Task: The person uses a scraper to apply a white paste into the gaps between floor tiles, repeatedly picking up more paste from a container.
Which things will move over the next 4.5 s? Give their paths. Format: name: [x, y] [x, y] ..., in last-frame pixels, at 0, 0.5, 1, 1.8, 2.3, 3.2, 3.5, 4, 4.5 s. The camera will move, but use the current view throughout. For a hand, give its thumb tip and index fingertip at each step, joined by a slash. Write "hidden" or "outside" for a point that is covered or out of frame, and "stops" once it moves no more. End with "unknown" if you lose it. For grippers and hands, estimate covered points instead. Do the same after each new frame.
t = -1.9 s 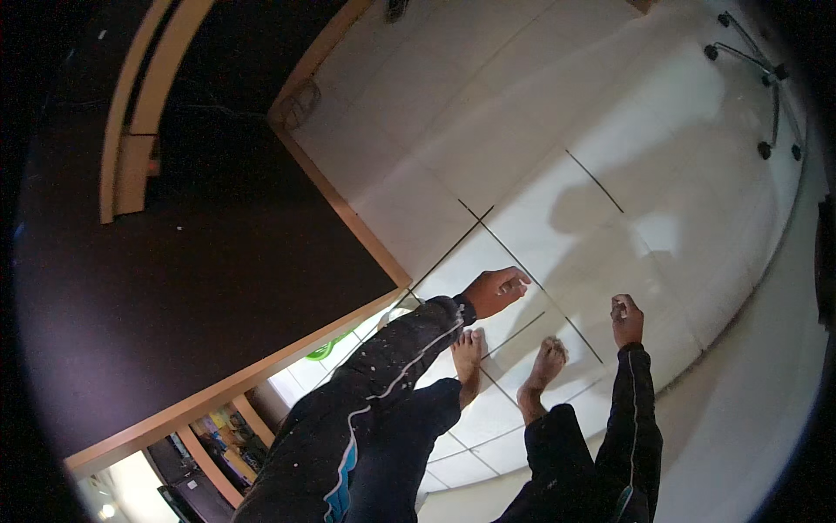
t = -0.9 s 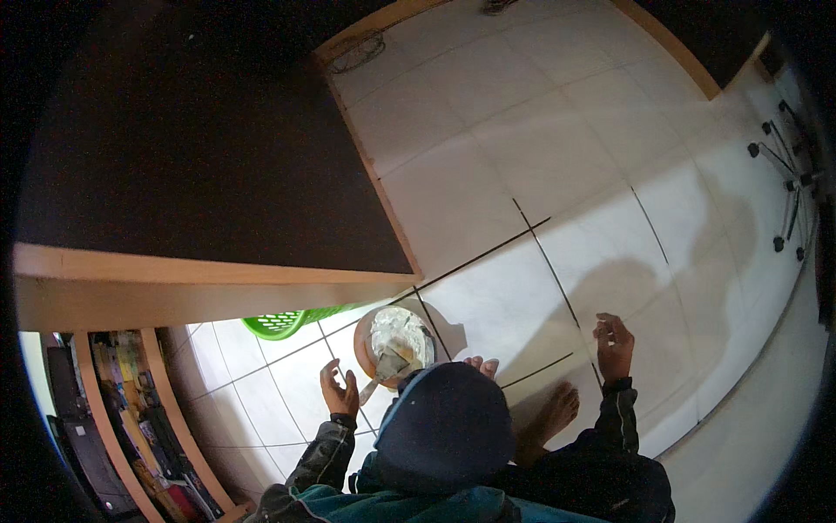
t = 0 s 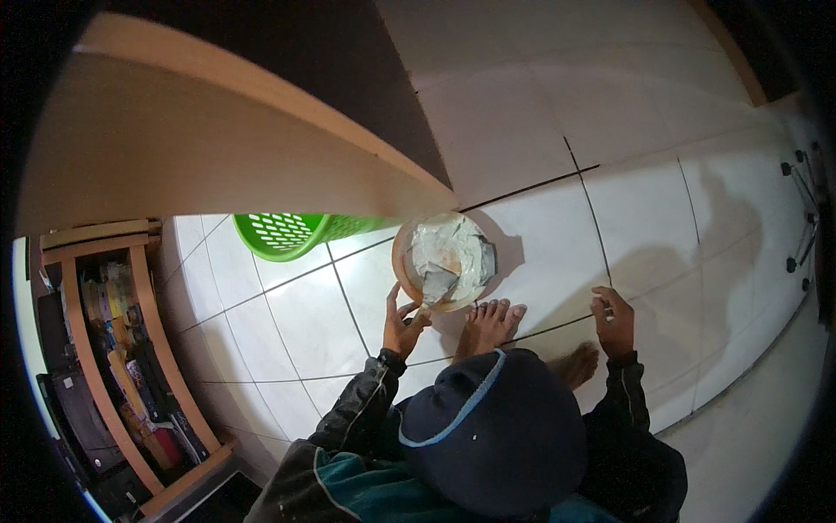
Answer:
putty knife with wooden handle: [430, 297] [462, 313] [503, 305] [514, 302] [502, 308] [496, 318] [494, 318] [493, 317] [485, 312]
dark flat scraper: [486, 258] [509, 228] [541, 234] [510, 266] [524, 262] [533, 261] [535, 268] [533, 279] [533, 239]
left hand: [428, 313]/[398, 285] [447, 320]/[436, 305] [449, 306]/[458, 303] [446, 304]/[458, 307] [439, 323]/[453, 323] [450, 329]/[465, 332] [446, 329]/[464, 324] [439, 328]/[456, 323] [440, 318]/[452, 315]
right hand: [598, 300]/[597, 291] [507, 235]/[517, 213] [534, 244]/[538, 223] [525, 270]/[507, 259] [529, 277]/[520, 260] [534, 260]/[517, 232] [531, 265]/[511, 230] [535, 274]/[507, 245] [542, 250]/[530, 213]

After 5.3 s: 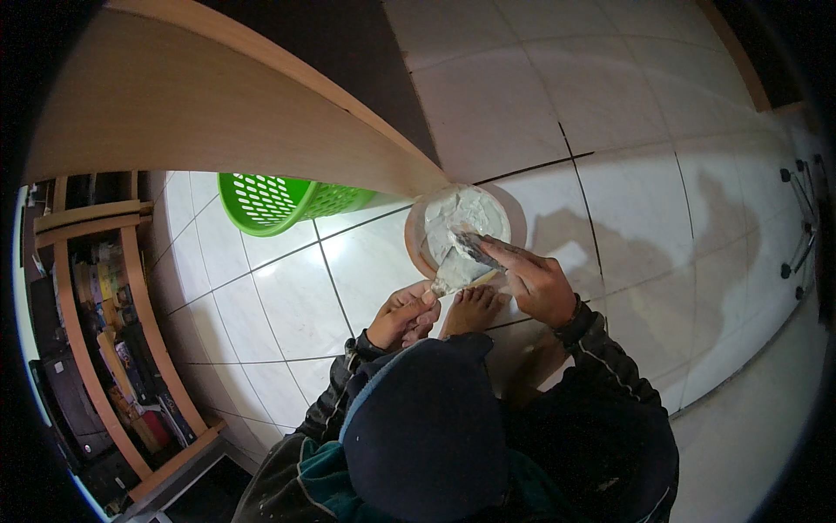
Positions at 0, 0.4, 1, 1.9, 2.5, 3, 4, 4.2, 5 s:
putty knife with wooden handle: [441, 282] [433, 285] [447, 295] [425, 263] [437, 266] [431, 264] [426, 258] stops
dark flat scraper: [475, 248] [498, 247] [535, 262] [508, 226] [485, 255] [496, 261] [681, 257] [707, 243] [703, 216]
left hand: [429, 294]/[446, 294] [417, 295]/[432, 301] [430, 308]/[444, 306] [412, 278]/[428, 273] [430, 285]/[434, 267] [414, 280]/[422, 265] [471, 294]/[465, 279] [466, 298]/[464, 288] [456, 326]/[457, 321]
right hand: [512, 266]/[488, 242] [534, 270]/[517, 245] [550, 244]/[513, 229] [523, 227]/[516, 209] [500, 254]/[487, 233] [507, 266]/[501, 240] [677, 270]/[689, 258] [705, 248]/[716, 237] [707, 226]/[709, 203]

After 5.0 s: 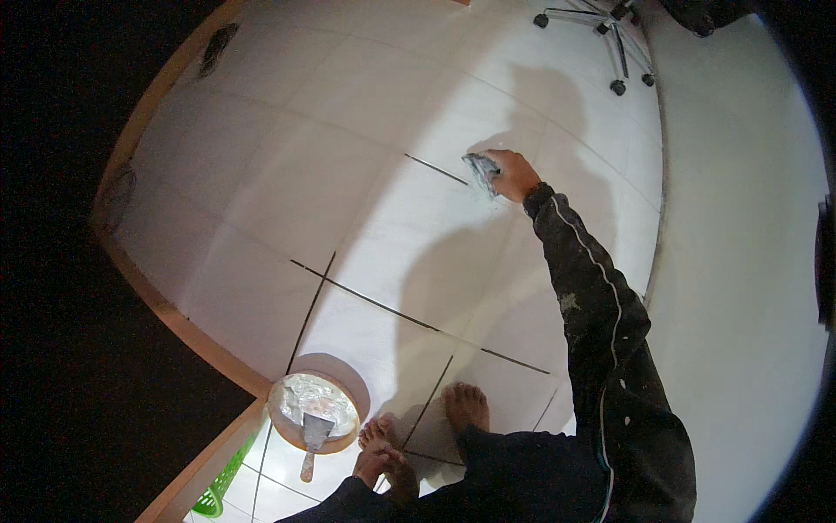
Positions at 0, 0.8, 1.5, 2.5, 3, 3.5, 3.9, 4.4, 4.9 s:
dark flat scraper: [481, 171] [423, 152] [468, 182] [510, 205] [478, 182] [444, 161] [430, 167] [412, 176] [404, 153]
left hand: [391, 451]/[392, 443] [398, 457]/[405, 456] [404, 458]/[405, 456] [393, 454]/[400, 452] [396, 454]/[400, 448] [395, 449]/[394, 447] [394, 446]/[396, 441] [392, 447]/[392, 445] [391, 448]/[393, 449]
right hand: [493, 174]/[476, 154] [449, 153]/[419, 145] [492, 185]/[464, 191] [508, 199]/[515, 187] [443, 166]/[451, 161] [444, 157]/[442, 146] [414, 158]/[421, 146] [423, 191]/[408, 183] [428, 151]/[401, 152]

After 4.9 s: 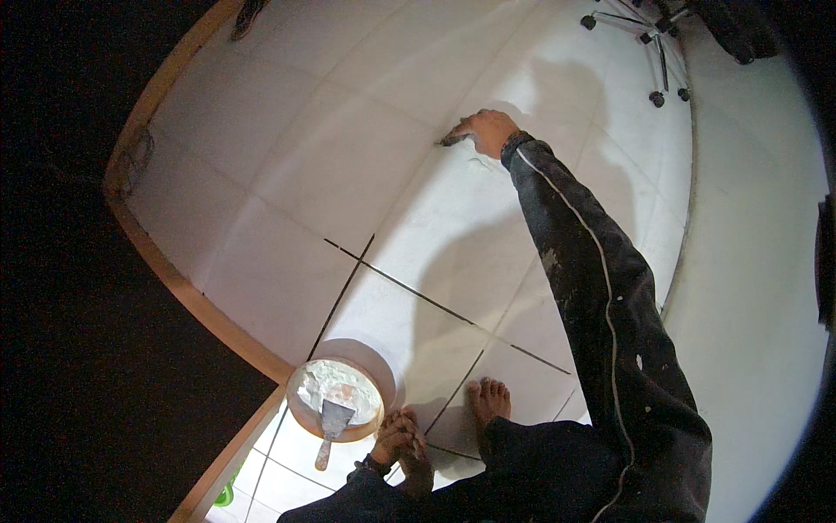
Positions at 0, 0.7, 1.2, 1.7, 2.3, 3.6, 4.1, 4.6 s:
dark flat scraper: [456, 136] [530, 185] [537, 189] [535, 190] [534, 195] [494, 328] [524, 301] [498, 297]
left hand: [409, 435]/[411, 436] [400, 438]/[405, 437] [345, 436]/[354, 431] [360, 461]/[360, 457] [361, 470]/[362, 465] [383, 450]/[388, 451] [380, 455]/[388, 456] [381, 449]/[387, 447]
right hand: [481, 137]/[453, 134] [552, 190]/[528, 189] [559, 193]/[532, 191] [558, 189]/[531, 194] [560, 195]/[533, 193] [494, 346]/[491, 331] [531, 311]/[522, 295] [501, 303]/[494, 289]

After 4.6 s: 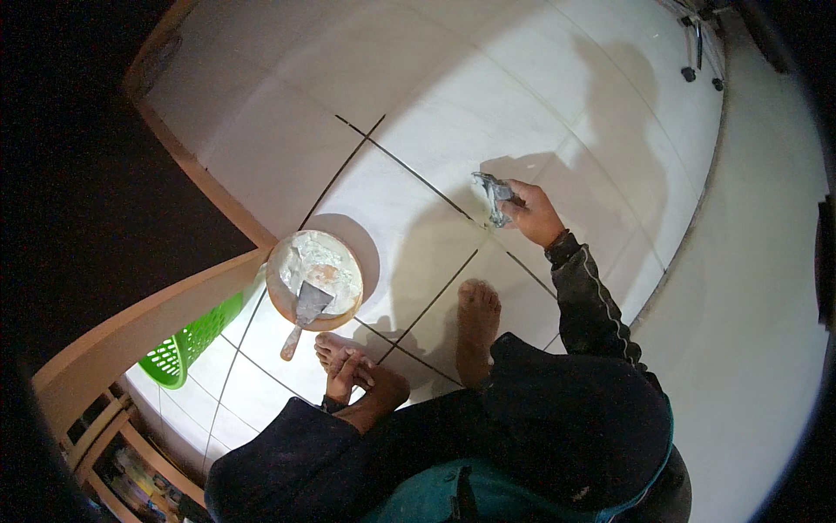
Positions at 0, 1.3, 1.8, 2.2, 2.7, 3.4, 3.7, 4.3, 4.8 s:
round bowl of white paste: [315, 280] [315, 280] [315, 280] [315, 280] [315, 280] [315, 280] [312, 281] [287, 357] [261, 374]
putty knife with wooden handle: [303, 318] [303, 318] [303, 318] [303, 318] [303, 318] [303, 318] [303, 318] [292, 390] [283, 401]
dark flat scraper: [495, 197] [394, 94] [367, 169] [331, 116] [303, 95] [402, 175] [359, 139] [359, 119] [316, 220]
left hand: [352, 356]/[359, 355] [351, 383]/[358, 378] [353, 378]/[355, 372] [367, 373]/[372, 363] [374, 374]/[380, 368] [330, 347]/[320, 338] [322, 324]/[314, 317] [314, 389]/[301, 385] [296, 398]/[298, 392]
right hand: [498, 203]/[492, 190] [406, 114]/[378, 102] [387, 173]/[366, 164] [347, 132]/[334, 114] [324, 90]/[300, 97] [423, 171]/[403, 174] [381, 148]/[361, 134] [376, 137]/[357, 126] [333, 229]/[312, 228]

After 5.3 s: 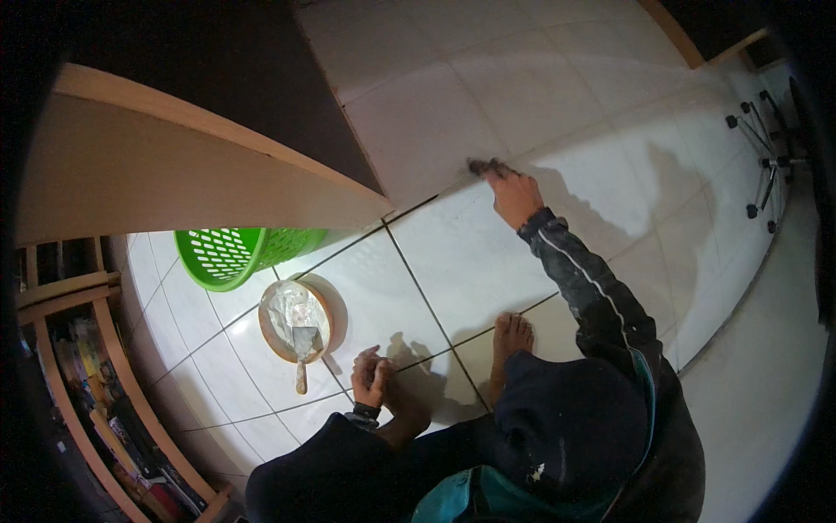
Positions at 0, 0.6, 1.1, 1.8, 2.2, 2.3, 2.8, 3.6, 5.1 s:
dark flat scraper: [485, 167] [409, 238] [450, 213] [395, 243] [403, 236] [409, 250] [411, 223] [410, 220] [381, 237]
left hand: [381, 363]/[376, 348] [410, 369]/[404, 355] [414, 370]/[403, 357] [415, 374]/[406, 359] [417, 373]/[409, 361] [417, 374]/[409, 361] [416, 372]/[406, 359] [419, 372]/[410, 359] [411, 374]/[404, 365]
right hand: [498, 195]/[486, 181] [424, 249]/[406, 241] [462, 231]/[442, 219] [394, 253]/[391, 244] [407, 258]/[397, 246] [413, 264]/[403, 254] [407, 239]/[408, 222] [423, 241]/[409, 234] [379, 250]/[377, 238]

